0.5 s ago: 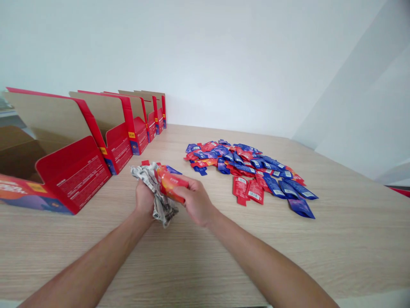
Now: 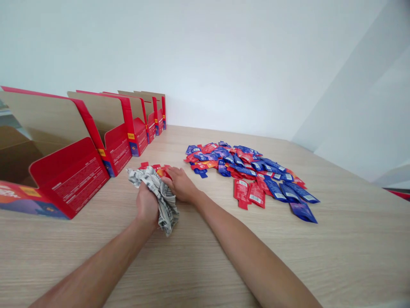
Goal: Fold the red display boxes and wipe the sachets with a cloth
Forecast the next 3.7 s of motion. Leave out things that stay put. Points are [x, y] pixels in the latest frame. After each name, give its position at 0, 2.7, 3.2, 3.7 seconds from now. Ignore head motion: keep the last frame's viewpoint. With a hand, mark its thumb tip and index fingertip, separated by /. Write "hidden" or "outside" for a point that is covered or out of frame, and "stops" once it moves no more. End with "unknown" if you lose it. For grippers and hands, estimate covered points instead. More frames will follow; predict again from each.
striped grey and white cloth: [160, 198] [161, 188] [178, 207] [176, 210]
red and orange sachet: [164, 172] [172, 171] [172, 171] hidden
red and orange sachet: [206, 164] [164, 199] [180, 160] [174, 168]
left hand: [152, 174]/[163, 166] [159, 179]/[171, 170] [174, 178]/[182, 173] [172, 181]/[181, 173]
right hand: [163, 178]/[162, 173] [148, 227]/[157, 184] [182, 161]/[178, 154] [176, 172]/[180, 164]

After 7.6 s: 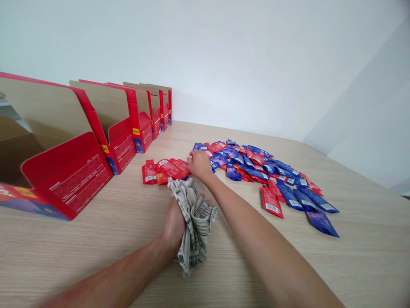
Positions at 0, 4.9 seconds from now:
right hand: [189, 159]/[189, 157] [187, 200]/[185, 183]

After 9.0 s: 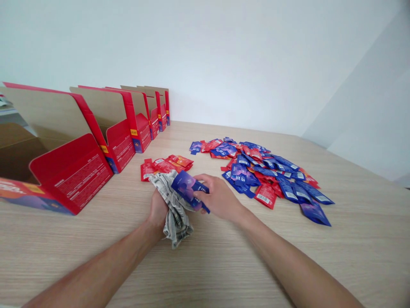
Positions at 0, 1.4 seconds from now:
striped grey and white cloth: [174, 210] [191, 203]
blue and purple sachet: [190, 190] [179, 160]
left hand: [179, 177]/[191, 172] [187, 193]/[201, 194]
right hand: [194, 193]/[188, 181] [190, 150]/[194, 145]

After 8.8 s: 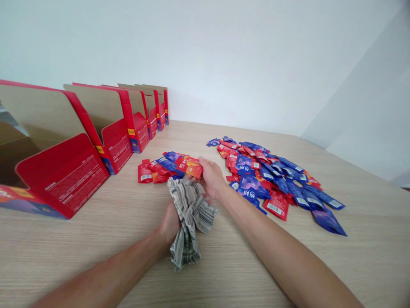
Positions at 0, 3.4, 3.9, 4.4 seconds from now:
striped grey and white cloth: hidden [173, 219] [180, 217] [186, 215]
red and orange sachet: [190, 166] [171, 157] stops
blue and purple sachet: [252, 185] [178, 192] [183, 197] [186, 158]
right hand: [198, 158]/[193, 161] [170, 230]/[172, 192] [180, 212]/[177, 187] [184, 158]/[186, 156]

